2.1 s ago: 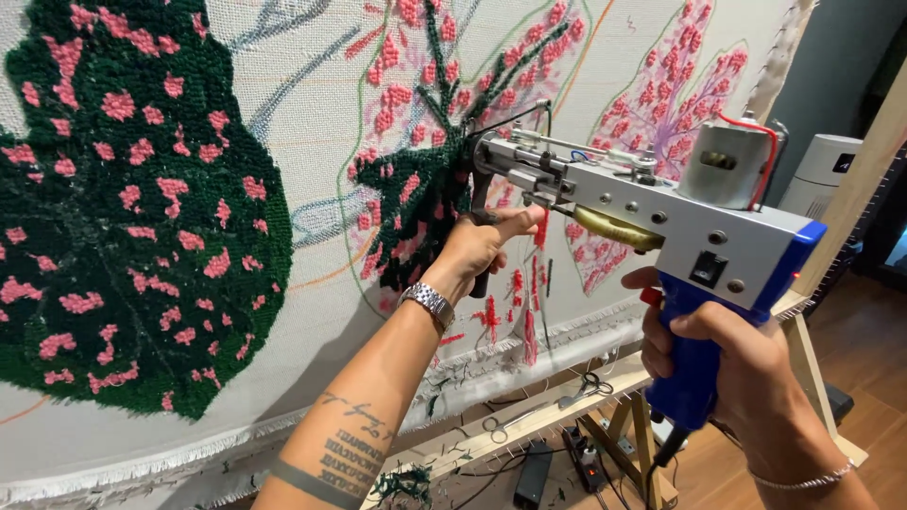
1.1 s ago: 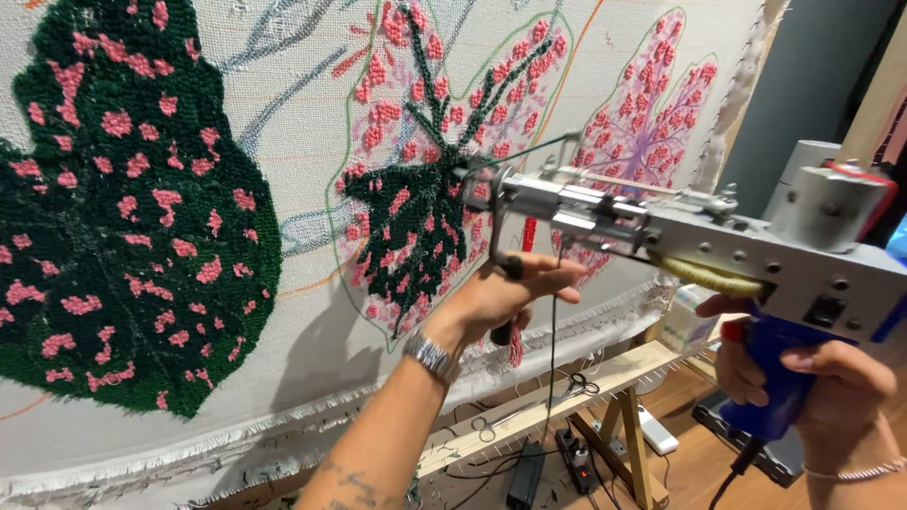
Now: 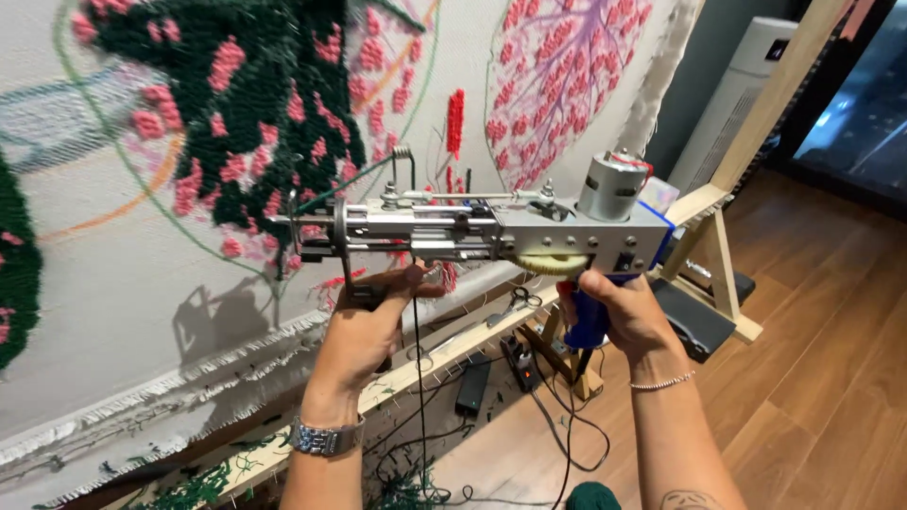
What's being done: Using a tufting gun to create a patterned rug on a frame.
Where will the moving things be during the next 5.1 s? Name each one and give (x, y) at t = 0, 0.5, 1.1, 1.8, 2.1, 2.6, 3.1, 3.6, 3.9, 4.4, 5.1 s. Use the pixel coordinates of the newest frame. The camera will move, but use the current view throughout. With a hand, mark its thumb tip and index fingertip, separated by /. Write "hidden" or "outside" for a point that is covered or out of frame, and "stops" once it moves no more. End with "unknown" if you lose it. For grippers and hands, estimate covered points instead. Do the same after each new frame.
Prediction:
silver and blue tufting gun: (536, 238) (530, 220) (527, 224) (525, 229) (523, 229) (521, 226) (520, 224) (525, 227) (522, 226) (525, 222) (519, 212)
left hand: (407, 280)/(425, 273) (409, 276)/(427, 259) (406, 275)/(424, 257) (407, 275)/(424, 260) (409, 272)/(426, 262) (405, 276)/(422, 258) (411, 272)/(426, 263) (408, 273)/(427, 263) (405, 274)/(425, 264) (412, 274)/(427, 272) (391, 263)/(419, 254)
right hand: (585, 278)/(572, 269) (585, 263)/(574, 252) (583, 266)/(568, 252) (578, 269)/(565, 257) (578, 270)/(564, 258) (575, 267)/(561, 257) (573, 264)/(560, 253) (576, 265)/(561, 253) (577, 265)/(562, 255) (574, 262)/(561, 253) (610, 270)/(568, 256)

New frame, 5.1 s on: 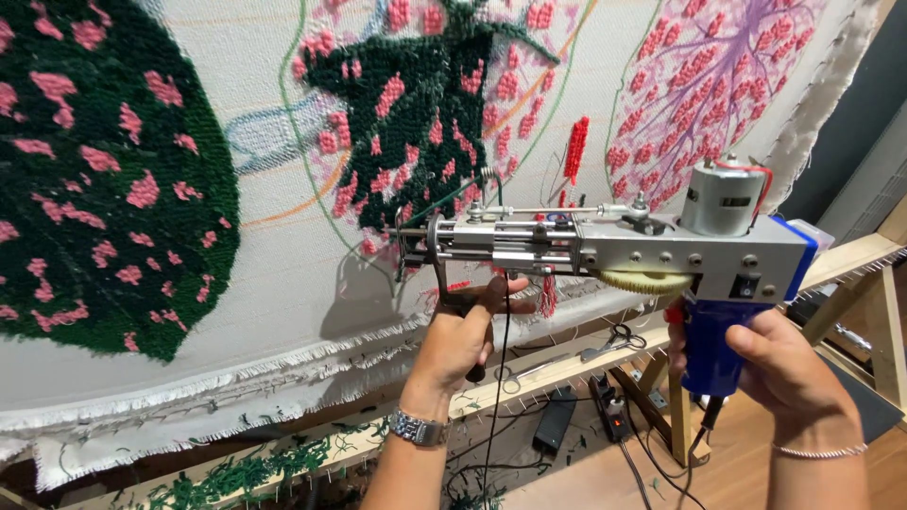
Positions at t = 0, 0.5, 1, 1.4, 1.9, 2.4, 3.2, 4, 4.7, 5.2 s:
silver and blue tufting gun: (635, 255) (702, 261) (764, 242) (752, 230) (706, 217) (663, 217) (651, 197) (798, 201) (800, 230) (782, 223)
dark green yarn strand: (506, 329) (517, 335) (579, 286) (566, 275) (550, 269) (536, 254) (518, 239) (601, 265) (610, 290) (602, 291)
left hand: (496, 289)/(523, 284) (533, 291)/(536, 278) (551, 258)/(559, 256) (544, 252)/(552, 242) (518, 238)/(526, 224) (494, 216)/(501, 210) (489, 194)/(497, 186) (611, 240)/(627, 241) (615, 265)/(629, 257) (604, 258)/(619, 254)
right hand: (739, 331)/(685, 308) (786, 334)/(764, 329) (846, 334)/(799, 325) (821, 319)/(772, 306) (750, 300)/(743, 292) (674, 289)/(669, 290) (662, 274)/(658, 274) outside/(808, 303) (879, 350)/(800, 326) (867, 343)/(783, 321)

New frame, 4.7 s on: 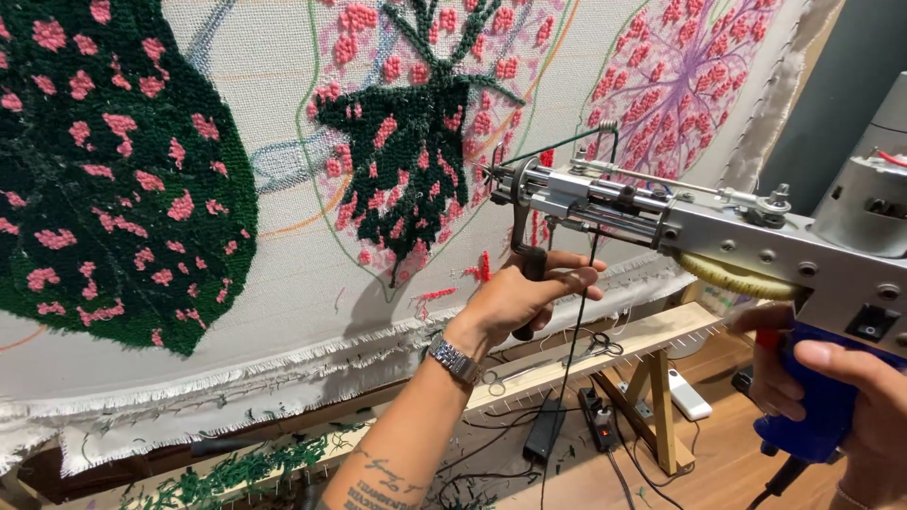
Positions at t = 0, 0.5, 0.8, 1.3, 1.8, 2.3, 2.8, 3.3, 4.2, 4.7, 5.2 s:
silver and blue tufting gun: (740, 246) (726, 241) (718, 243) (711, 237) (693, 235) (662, 232) (627, 226) (630, 222) (722, 233) (708, 235) (688, 231)
dark green yarn strand: (584, 297) (578, 299) (572, 300) (557, 300) (537, 302) (540, 288) (528, 272) (534, 263) (572, 291) (562, 298) (555, 291)
left hand: (587, 276)/(601, 269) (579, 270)/(594, 267) (576, 269)/(590, 270) (568, 276)/(574, 286) (551, 293)/(545, 300) (552, 273)/(540, 277) (527, 238)/(524, 243) (526, 233)/(526, 218) (580, 266)/(592, 269) (574, 273)/(584, 280) (564, 275)/(569, 282)
right hand: (808, 348)/(750, 329) (797, 341)/(734, 325) (784, 336)/(726, 315) (775, 327)/(722, 307) (752, 323)/(711, 309) (704, 311)/(677, 306) (639, 297)/(618, 294) (642, 295)/(625, 286) (789, 337)/(736, 313) (771, 329)/(727, 303) (744, 322)/(717, 306)

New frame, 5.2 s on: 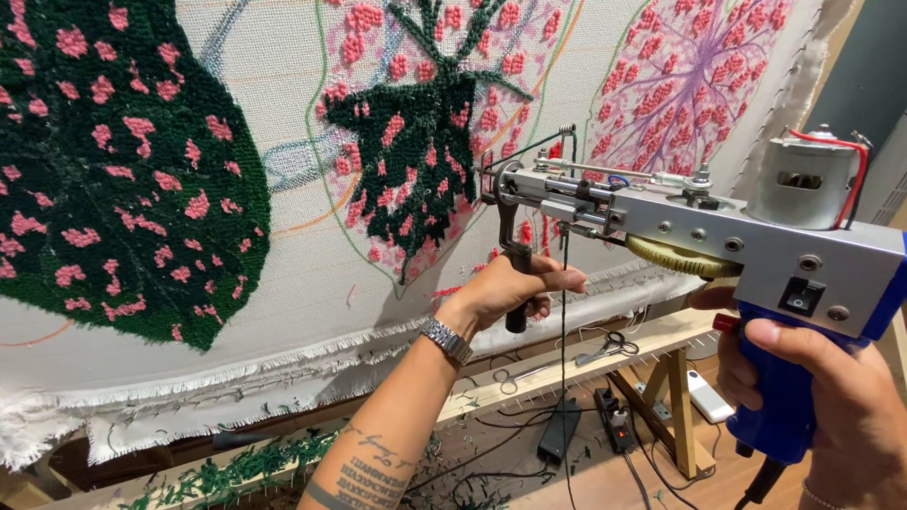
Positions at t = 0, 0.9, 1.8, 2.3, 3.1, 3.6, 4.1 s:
silver and blue tufting gun: (697, 234) (625, 238) (653, 230) (743, 230) (773, 219) (739, 244) (755, 238)
dark green yarn strand: (564, 295) (538, 273) (588, 263) (603, 281) (613, 279) (594, 304) (597, 308)
left hand: (573, 278)/(579, 285) (542, 232)/(536, 229) (540, 230)/(547, 212) (594, 258)/(615, 256) (613, 254)/(625, 256) (597, 279)/(613, 280) (589, 267)/(610, 277)
right hand: (756, 325)/(729, 309) (638, 311)/(626, 295) (679, 307)/(662, 282) (816, 332)/(766, 310) (863, 338)/(781, 302) (821, 337)/(759, 316) (734, 319)/(678, 307)

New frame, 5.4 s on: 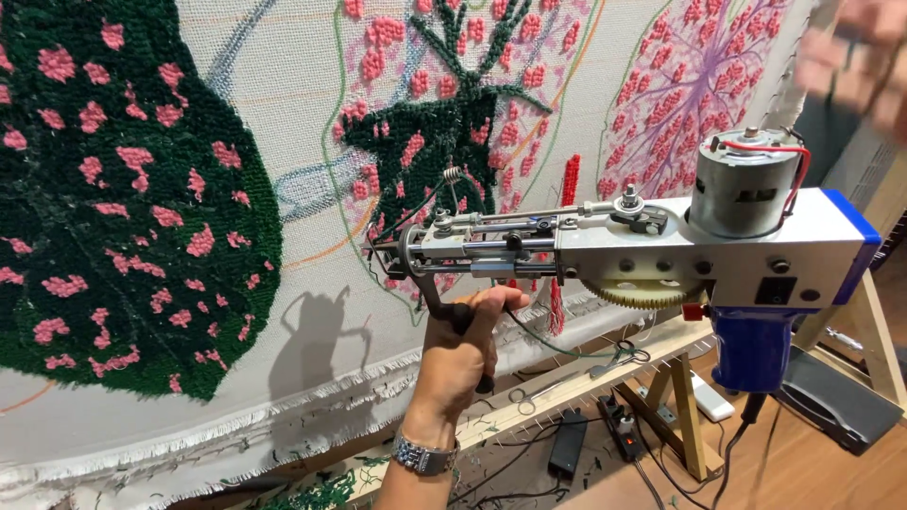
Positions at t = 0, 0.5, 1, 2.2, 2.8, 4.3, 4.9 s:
silver and blue tufting gun: (666, 262) (674, 267) (714, 248) (762, 260) (747, 256) (693, 257) (674, 255)
dark green yarn strand: (553, 346) (682, 101) (524, 353) (589, 294) (579, 285) (555, 290) (560, 280)
left hand: (495, 291)/(521, 299) (484, 295)/(512, 300) (528, 283)/(546, 282) (587, 288)/(578, 274) (579, 283)/(567, 270) (525, 262)/(531, 265) (513, 253)/(519, 246)

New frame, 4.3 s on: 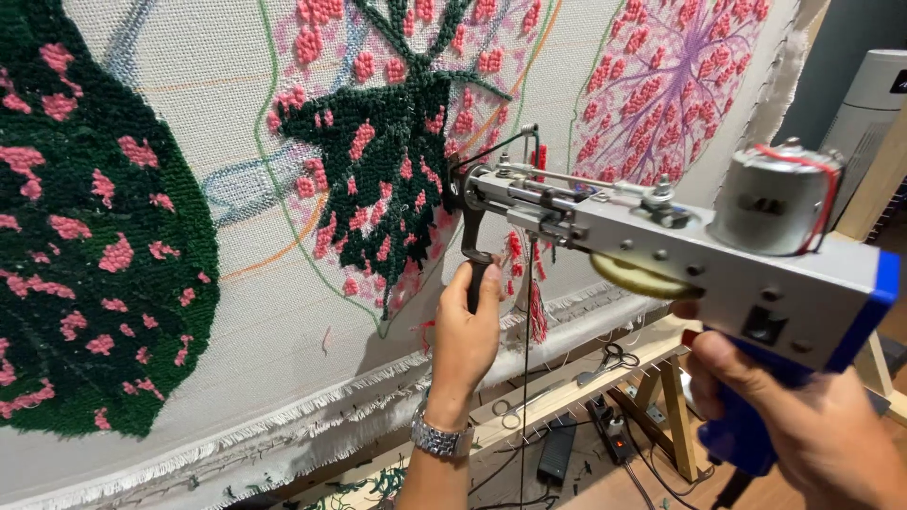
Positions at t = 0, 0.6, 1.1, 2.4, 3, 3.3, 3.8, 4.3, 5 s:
silver and blue tufting gun: (677, 258) (657, 256) (694, 251) (760, 254) (733, 253) (702, 248) (645, 255) (648, 250) (749, 245)
dark green yarn strand: (530, 297) (535, 285) (546, 290) (588, 334) (569, 328) (557, 318) (527, 298) (538, 296) (574, 317)
left hand: (496, 267)/(505, 270) (484, 257)/(491, 250) (503, 260)/(509, 245) (598, 302)/(610, 309) (575, 312)/(586, 319) (562, 285)/(564, 284) (529, 245)/(519, 247) (530, 240)/(523, 235) (597, 277)/(609, 280)
right hand: (708, 342)/(706, 327) (666, 341)/(661, 327) (724, 347)/(711, 330) (834, 345)/(792, 362) (806, 340)/(780, 339) (767, 339)/(753, 324) (675, 332)/(679, 330) (679, 325)/(683, 324) (820, 338)/(787, 335)

